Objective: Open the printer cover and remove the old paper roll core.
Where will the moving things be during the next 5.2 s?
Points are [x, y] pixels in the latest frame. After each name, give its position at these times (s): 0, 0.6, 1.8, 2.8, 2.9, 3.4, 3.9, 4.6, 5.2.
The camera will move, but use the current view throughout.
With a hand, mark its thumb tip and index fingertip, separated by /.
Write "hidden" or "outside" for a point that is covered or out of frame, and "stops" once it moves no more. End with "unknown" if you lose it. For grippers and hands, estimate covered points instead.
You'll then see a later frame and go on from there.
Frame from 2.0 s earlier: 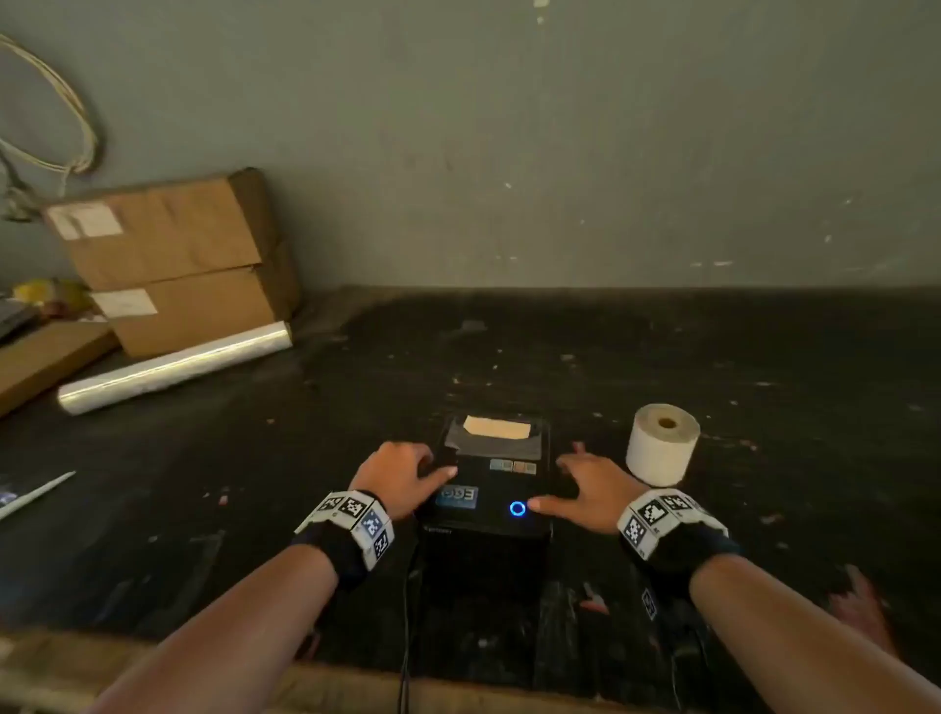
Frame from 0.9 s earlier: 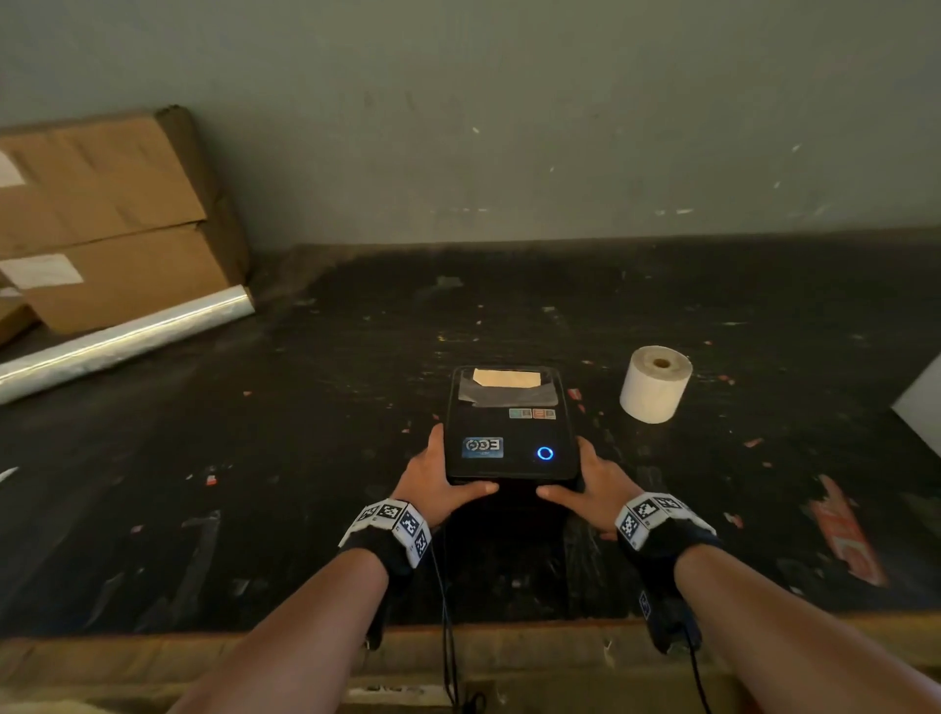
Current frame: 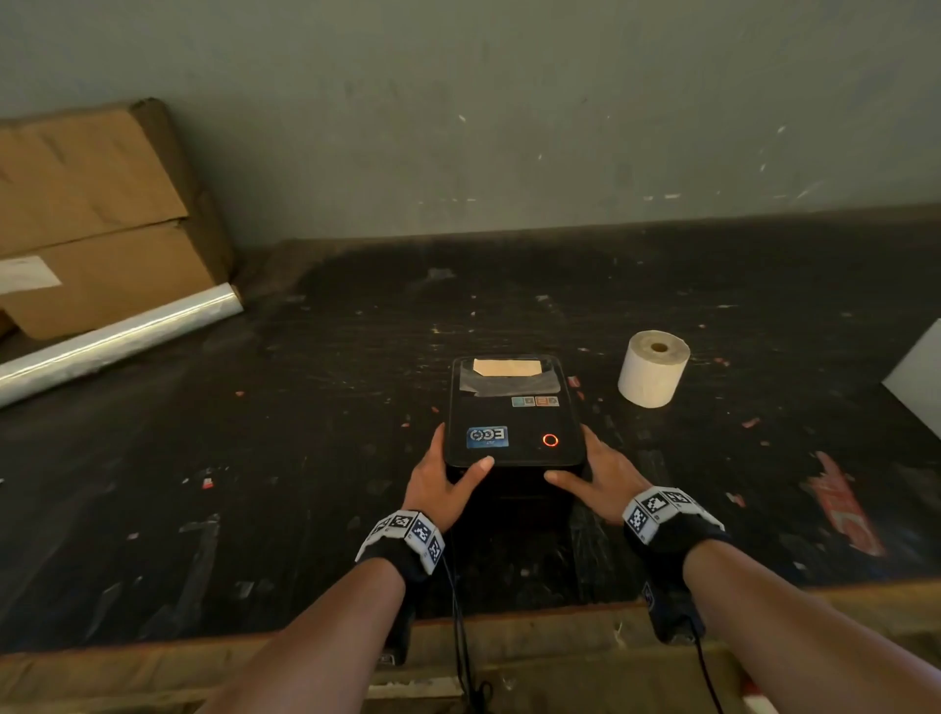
black printer cover: [513, 414] [512, 381] [504, 306] [503, 314] stops
brown cardboard roll core: hidden hidden [506, 405] [506, 405] [506, 405] [543, 362] [671, 410] [702, 428] [710, 412]
black roll spindle with flange: hidden hidden hidden hidden hidden [570, 364] [700, 419] [710, 434] [716, 416]
black spindle end plate: hidden hidden hidden hidden hidden [504, 351] [628, 392] [635, 425] [653, 419]
left hand: [488, 458]/[458, 417] [487, 373]/[458, 369] [471, 279]/[464, 263] [478, 420]/[468, 389] [479, 418]/[469, 387] [507, 357]/[506, 334] [636, 392]/[636, 382] [645, 433]/[629, 421] [676, 443]/[654, 402]
right hand: [544, 473]/[559, 419] [546, 387]/[564, 371] [540, 270]/[531, 264] [530, 418]/[538, 385] [530, 415]/[538, 383] [581, 362]/[584, 331] [718, 409]/[718, 389] [736, 408]/[724, 407] [736, 396]/[725, 400]

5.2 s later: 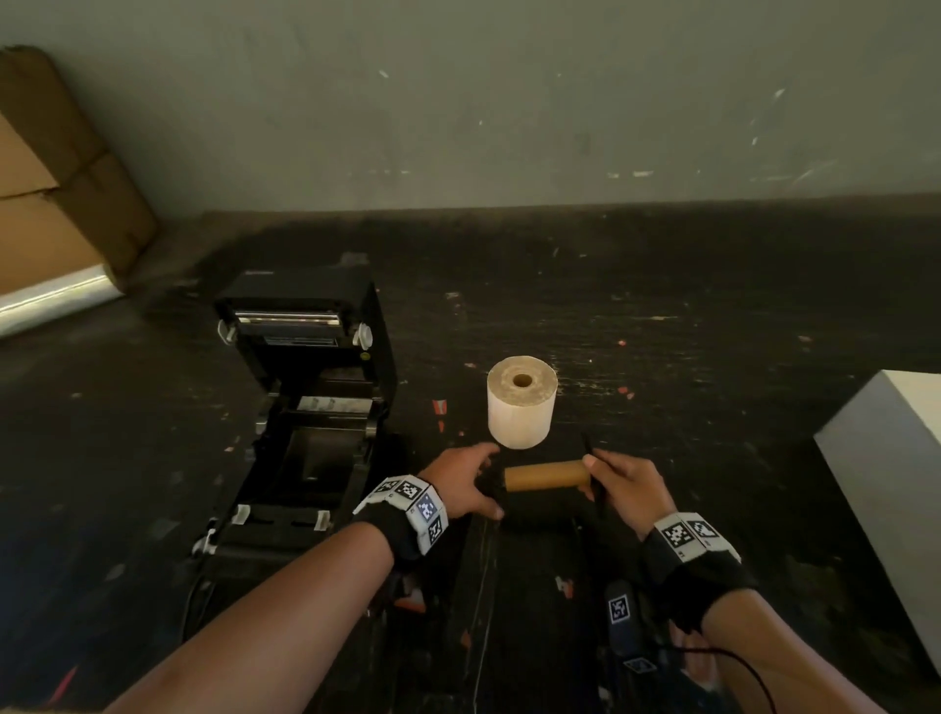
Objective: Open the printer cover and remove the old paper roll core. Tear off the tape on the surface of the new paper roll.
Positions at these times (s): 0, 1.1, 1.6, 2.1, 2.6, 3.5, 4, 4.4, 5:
brown cardboard roll core: [547, 476] [506, 507] [509, 511] [512, 511] [507, 499] stops
white paper roll: [520, 402] [520, 402] [520, 402] [520, 402] [518, 401] [551, 370] [575, 377] [573, 377] [572, 369]
black roll spindle with flange: [570, 474] [599, 522] [588, 526] stops
left hand: [500, 511]/[500, 450] [476, 526]/[472, 508] [481, 534]/[474, 510] [494, 499]/[474, 476] [478, 422]/[468, 397] [531, 341]/[515, 322] [569, 360]/[545, 329] [558, 353]/[544, 325] [563, 341]/[549, 318]
right hand: [586, 457]/[573, 459] [635, 501]/[628, 499] [617, 499]/[624, 492] [616, 469]/[631, 464] [501, 407]/[520, 360] [576, 337]/[573, 346] [612, 336]/[602, 354] [595, 342]/[599, 317] [575, 340]/[577, 335]

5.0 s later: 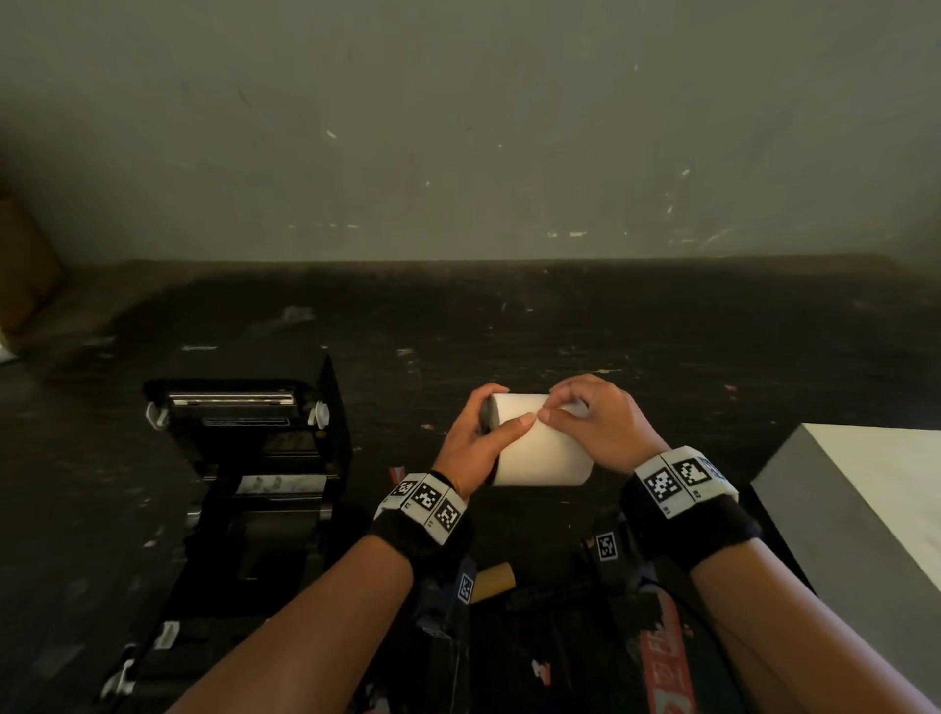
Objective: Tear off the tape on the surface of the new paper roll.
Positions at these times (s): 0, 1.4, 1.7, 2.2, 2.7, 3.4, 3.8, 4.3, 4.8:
left hand: [530, 415]/[515, 391] [510, 415]/[502, 398] [507, 414]/[500, 396] [510, 410]/[503, 393] [506, 405]/[500, 391] stops
right hand: [542, 414]/[542, 408] [530, 417]/[523, 407] [529, 416]/[524, 412] [540, 418]/[531, 413] [529, 420]/[524, 391] [535, 433]/[525, 424] [541, 442]/[532, 434] [551, 440]/[539, 431] [556, 444]/[544, 435]

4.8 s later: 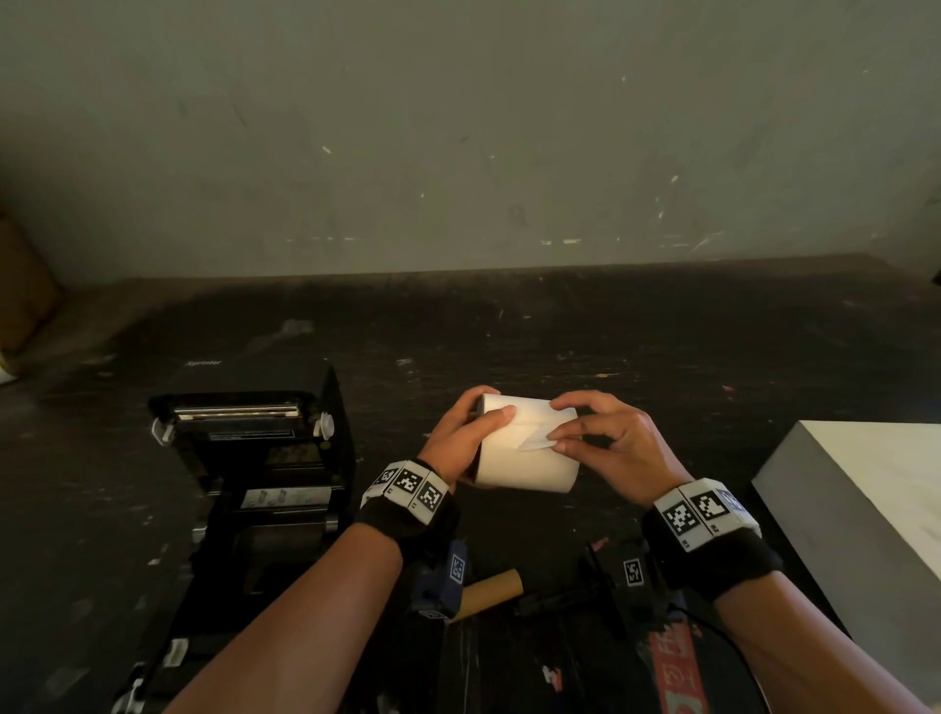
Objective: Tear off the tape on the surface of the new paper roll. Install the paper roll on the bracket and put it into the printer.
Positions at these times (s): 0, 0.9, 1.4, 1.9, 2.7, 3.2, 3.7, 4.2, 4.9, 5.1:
white paper roll: [526, 445] [486, 451] [479, 468] [491, 468] [518, 455] [533, 436] [537, 472] [539, 449] [512, 467] [501, 475]
black roll spindle with flange: [566, 601] [566, 601] [566, 601] [566, 601] [566, 601] hidden hidden hidden hidden [607, 598]
small piece of white tape: [540, 440] [583, 456] [602, 522] [607, 526] stops
left hand: [511, 408]/[507, 398] [469, 417]/[465, 414] [463, 435]/[460, 434] [474, 436]/[471, 431] [489, 394]/[484, 396] [528, 429]/[515, 414] [530, 442]/[534, 427] [545, 429]/[492, 378] [510, 456]/[491, 426] [499, 463]/[480, 432]
right hand: [560, 448]/[547, 439] [596, 456]/[587, 446] [606, 521]/[612, 515] [602, 513]/[617, 511] [526, 459]/[530, 425] [541, 438]/[570, 408] [548, 455]/[555, 403] [552, 441]/[578, 406] [616, 503]/[641, 495] [589, 567]/[611, 561]

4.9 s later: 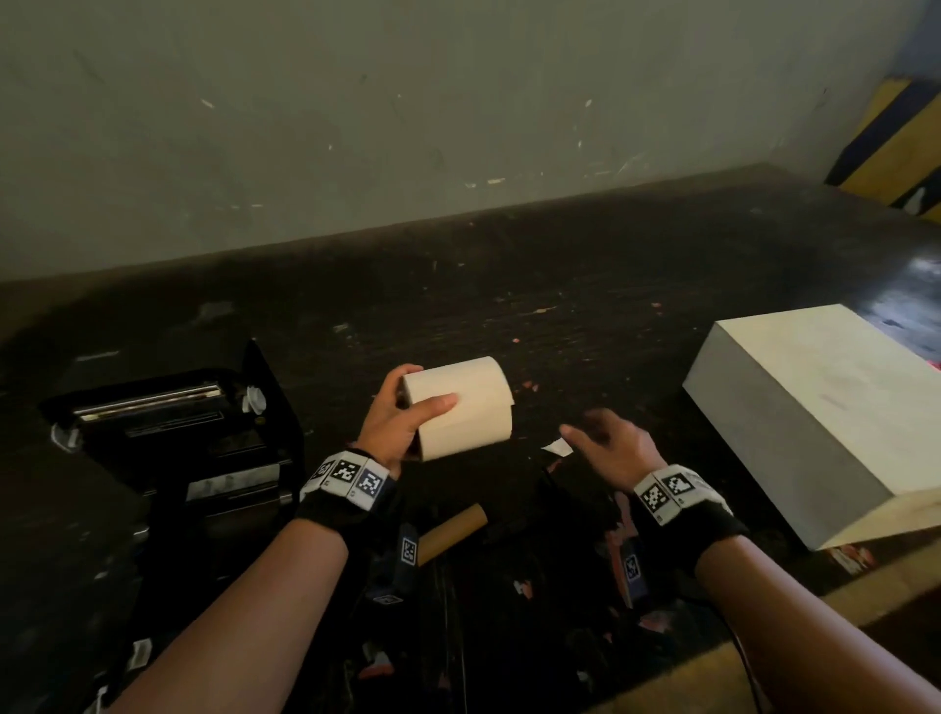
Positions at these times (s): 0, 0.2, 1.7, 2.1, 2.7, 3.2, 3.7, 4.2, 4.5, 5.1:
white paper roll: [457, 408] [449, 418] [445, 389] [445, 385] [454, 383] [463, 385] [457, 384] [475, 386] [513, 414] [526, 452]
black roll spindle with flange: hidden [564, 511] [544, 357] [542, 353] [525, 360] [516, 380] [510, 372] [468, 387] [506, 415] [521, 451]
left hand: [454, 398]/[431, 372] [444, 407]/[421, 380] [430, 375]/[422, 358] [424, 373]/[423, 354] [432, 369]/[432, 348] [446, 375]/[443, 350] [443, 374]/[434, 344] [410, 365]/[410, 360] [408, 526]/[396, 486] [401, 538]/[395, 512]
right hand: [561, 424]/[584, 414] [546, 488]/[566, 479] [578, 340]/[592, 317] [580, 338]/[594, 315] [547, 347]/[555, 321] [516, 361]/[507, 354] [478, 362]/[499, 335] [497, 367]/[510, 350] [533, 393]/[539, 376] [551, 432]/[549, 411]

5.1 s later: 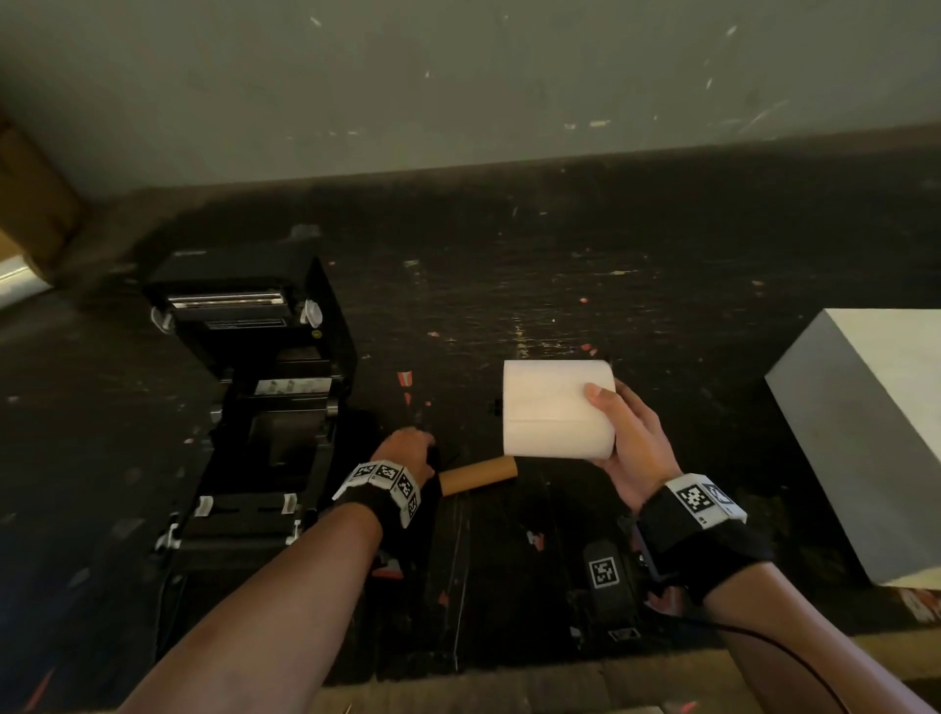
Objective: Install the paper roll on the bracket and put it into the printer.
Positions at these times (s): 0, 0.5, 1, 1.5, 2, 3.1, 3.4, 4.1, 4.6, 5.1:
white paper roll: [559, 409] [548, 408] [540, 388] [534, 365] [538, 355] [503, 344] [369, 392] [191, 416] [212, 414] [247, 413]
black roll spindle with flange: [553, 408] [542, 407] [536, 386] [531, 365] [536, 355] [506, 342] [384, 384] [208, 408] [228, 409] [259, 411]
black spindle end plate: [432, 456] [432, 455] [442, 374] [466, 364] [469, 356] [438, 337] [300, 402] [131, 432] [157, 415] [179, 412]
left hand: [430, 468]/[430, 443] [429, 471]/[415, 452] [444, 380]/[444, 357] [458, 370]/[465, 335] [463, 361]/[466, 320] [449, 328]/[457, 300] [322, 396]/[302, 347] [132, 421]/[139, 383] [170, 411]/[181, 380] [201, 420]/[204, 384]
right hand: [585, 393]/[594, 374] [573, 392]/[581, 372] [564, 368]/[572, 350] [561, 348]/[577, 326] [566, 336]/[580, 313] [520, 333]/[553, 288] [399, 351]/[418, 316] [241, 375]/[237, 386] [257, 395]/[256, 389] [310, 411]/[311, 398]

